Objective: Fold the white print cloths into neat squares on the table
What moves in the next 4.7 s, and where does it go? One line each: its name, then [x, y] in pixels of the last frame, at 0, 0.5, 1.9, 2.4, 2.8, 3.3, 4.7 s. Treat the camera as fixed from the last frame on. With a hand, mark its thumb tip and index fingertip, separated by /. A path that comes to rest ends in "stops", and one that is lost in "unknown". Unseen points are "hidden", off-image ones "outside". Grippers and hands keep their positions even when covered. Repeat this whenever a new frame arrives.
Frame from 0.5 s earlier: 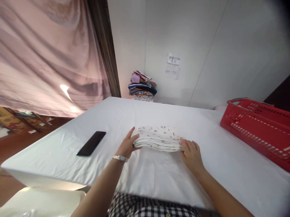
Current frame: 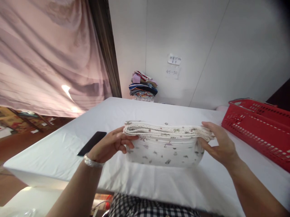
white printed cloth: [165, 143] [159, 144] stops
right hand: [200, 138]/[203, 124] [174, 127]/[176, 123] [166, 136]/[168, 129] [166, 136]/[168, 129] [167, 136]/[168, 129] [166, 136]/[168, 130] [173, 131]/[174, 128]

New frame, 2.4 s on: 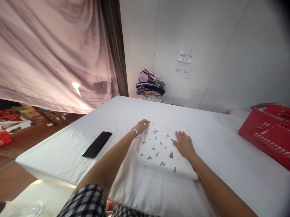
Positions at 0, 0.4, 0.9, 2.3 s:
left hand: [148, 125]/[148, 126] [147, 125]/[147, 126] [158, 133]/[157, 127] [158, 137]/[156, 128]
right hand: [175, 141]/[177, 133] [175, 141]/[177, 133] [174, 141]/[176, 134] [183, 137]/[184, 133]

